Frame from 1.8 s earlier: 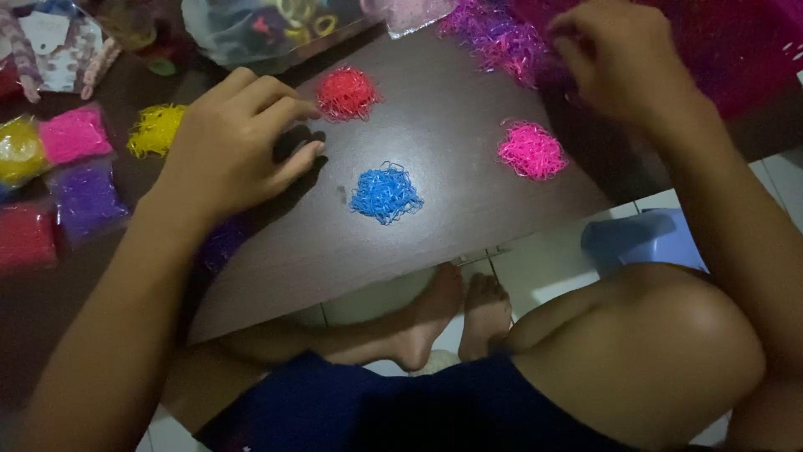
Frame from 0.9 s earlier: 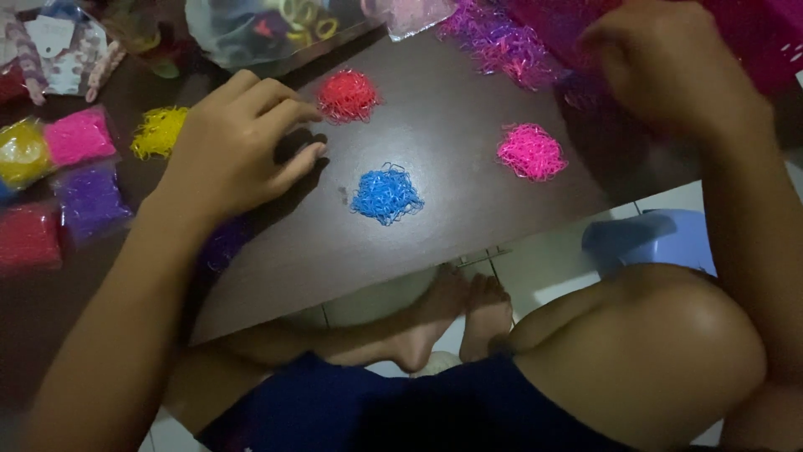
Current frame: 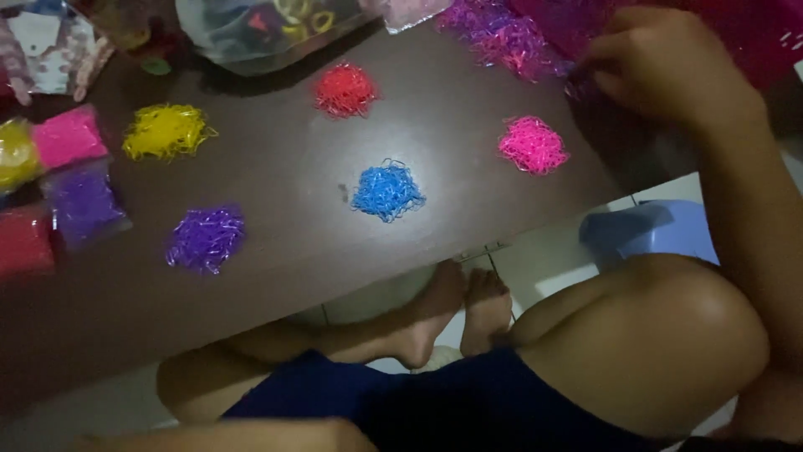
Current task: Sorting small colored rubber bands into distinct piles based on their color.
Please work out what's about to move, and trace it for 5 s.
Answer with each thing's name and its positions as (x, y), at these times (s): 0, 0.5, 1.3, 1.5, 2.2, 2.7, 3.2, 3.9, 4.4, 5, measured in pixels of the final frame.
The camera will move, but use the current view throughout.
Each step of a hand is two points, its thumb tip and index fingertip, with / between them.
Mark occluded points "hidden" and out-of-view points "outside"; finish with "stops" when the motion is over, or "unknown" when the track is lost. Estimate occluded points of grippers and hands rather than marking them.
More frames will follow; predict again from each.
small blue rubber band: hidden hidden (491, 111) (411, 149) (423, 143) (385, 156) hidden hidden hidden hidden
left hand: (416, 421)/(415, 419) (388, 181)/(401, 147) (372, 143)/(375, 98) (386, 165)/(383, 87) (368, 160)/(374, 137) (365, 160)/(374, 155) (411, 211)/(405, 145) (408, 213)/(409, 166) stops
right hand: (608, 71)/(591, 57) (596, 77)/(586, 57) (507, 110)/(502, 98) (433, 154)/(423, 144) (445, 142)/(435, 132) (405, 151)/(402, 143) (479, 86)/(479, 71) (565, 30)/(567, 18) (597, 88)/(587, 76) (599, 77)/(592, 66)

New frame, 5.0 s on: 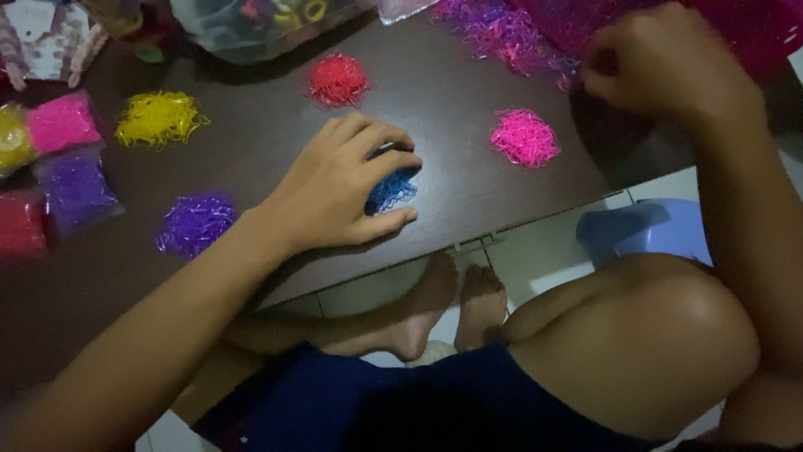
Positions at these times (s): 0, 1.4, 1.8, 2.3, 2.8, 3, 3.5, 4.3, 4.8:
small purple rubber band: hidden hidden hidden hidden hidden hidden (550, 57) (395, 154) hidden
left hand: (412, 211)/(416, 161) (409, 215)/(405, 127) (410, 213)/(410, 127) (411, 214)/(411, 126) (411, 214)/(411, 125) (411, 214)/(412, 126) (413, 215)/(413, 127) (387, 156)/(388, 146) (207, 162)/(186, 169)
right hand: (608, 76)/(601, 64) (451, 113)/(441, 102) (584, 67)/(579, 50) (551, 70)/(546, 52) (582, 61)/(568, 55) (564, 71)/(559, 51) (561, 62)/(561, 48) (413, 149)/(412, 139) (516, 36)/(511, 21)

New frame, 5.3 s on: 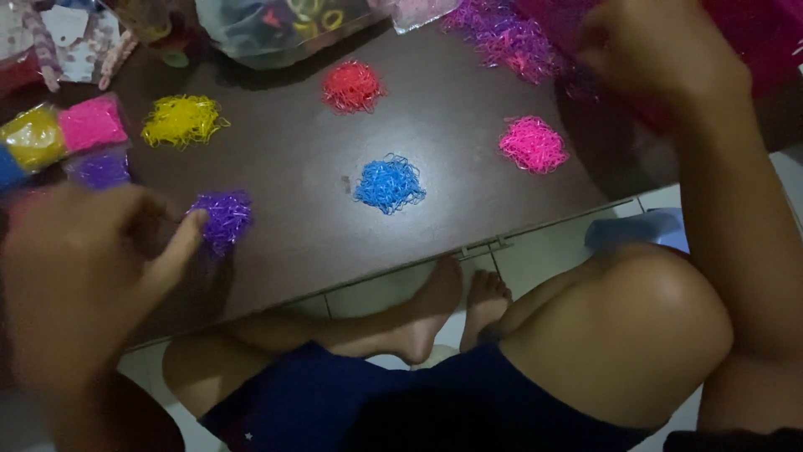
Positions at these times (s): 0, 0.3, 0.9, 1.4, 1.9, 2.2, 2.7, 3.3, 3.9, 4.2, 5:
small yellow rubber band: hidden hidden (581, 57) (413, 131) hidden hidden hidden hidden hidden hidden hidden
left hand: (184, 218)/(153, 226) (199, 61)/(161, 68) (285, 33)/(268, 43) (407, 152)/(397, 125) (247, 69)/(240, 73) (169, 100)/(149, 92) (193, 61)/(150, 60) (235, 37)/(199, 53) (248, 41)/(211, 44) stops
right hand: (597, 61)/(587, 46) (599, 76)/(593, 59) (600, 61)/(602, 58) (431, 127)/(434, 121) (488, 56)/(483, 44) (565, 34)/(561, 23) (548, 58)/(543, 43) (531, 57)/(527, 44) (548, 62)/(547, 44) (529, 59)/(526, 36) (518, 55)/(514, 41)

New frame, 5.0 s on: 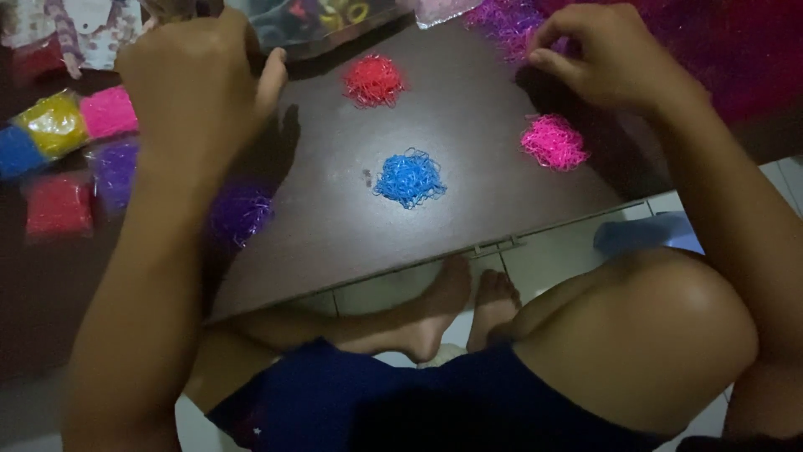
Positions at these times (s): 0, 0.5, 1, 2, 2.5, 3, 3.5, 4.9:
small red rubber band: (528, 59) (516, 76) (498, 87) (454, 104) (430, 113) hidden hidden hidden
left hand: (269, 43)/(235, 46) (269, 42)/(235, 44) (271, 41)/(235, 42) (287, 51)/(246, 51) (285, 51)/(245, 46) (285, 45)/(253, 45) (279, 51)/(246, 51) (312, 97)/(290, 84)
right hand: (538, 60)/(534, 46) (530, 74)/(522, 59) (518, 86)/(513, 71) (445, 74)/(425, 61) (461, 103)/(443, 107) (527, 65)/(515, 49) (557, 83)/(554, 67) (630, 66)/(612, 50)

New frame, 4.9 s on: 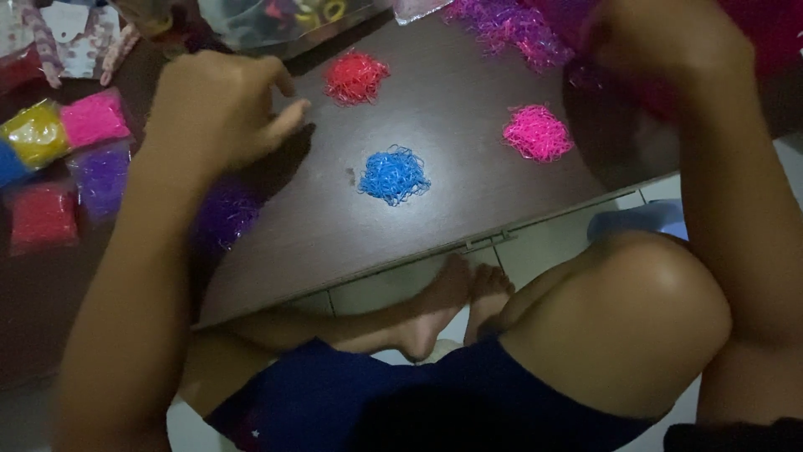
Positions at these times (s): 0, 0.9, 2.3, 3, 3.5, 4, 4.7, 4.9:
small blue rubber band: hidden hidden (525, 36) (401, 129) hidden hidden hidden hidden
small purple rubber band: hidden hidden hidden hidden hidden hidden (478, 39) (448, 71)
left hand: (292, 98)/(269, 86) (302, 115)/(282, 101) (302, 116)/(286, 104) (308, 115)/(288, 103) (306, 111)/(288, 99) (309, 116)/(290, 103) (306, 114)/(290, 102) (323, 118)/(323, 85)
right hand: (611, 56)/(593, 41) (561, 38)/(561, 26) (534, 38)/(533, 25) (424, 125)/(414, 119) (560, 44)/(546, 42) (496, 56)/(485, 45) (490, 47)/(488, 36) (459, 69)/(454, 62)

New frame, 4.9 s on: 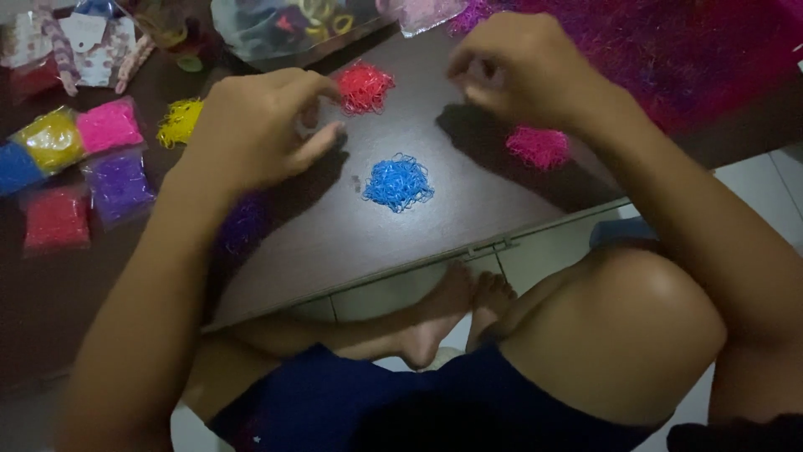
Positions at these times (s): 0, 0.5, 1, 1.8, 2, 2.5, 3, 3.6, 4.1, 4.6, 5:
small purple rubber band: (452, 79) (390, 121) (388, 126) (239, 199) hidden hidden hidden hidden hidden hidden hidden
left hand: (329, 123)/(331, 92) (375, 139)/(377, 109) (374, 128)/(377, 117) (213, 208)/(212, 186) (207, 145)/(206, 124) (324, 126)/(311, 135) (317, 122)/(303, 141) (313, 115)/(299, 141) (312, 114)/(297, 138) (312, 116)/(297, 138) (333, 152)/(314, 160)
right hand: (463, 77)/(459, 70) (407, 116)/(404, 113) (399, 122)/(400, 120) (482, 66)/(471, 44) (526, 37)/(521, 18) (585, 74)/(594, 57) (613, 91)/(593, 75) (630, 83)/(609, 68) (617, 87)/(598, 75) (622, 85)/(612, 70) (612, 78)/(607, 60)

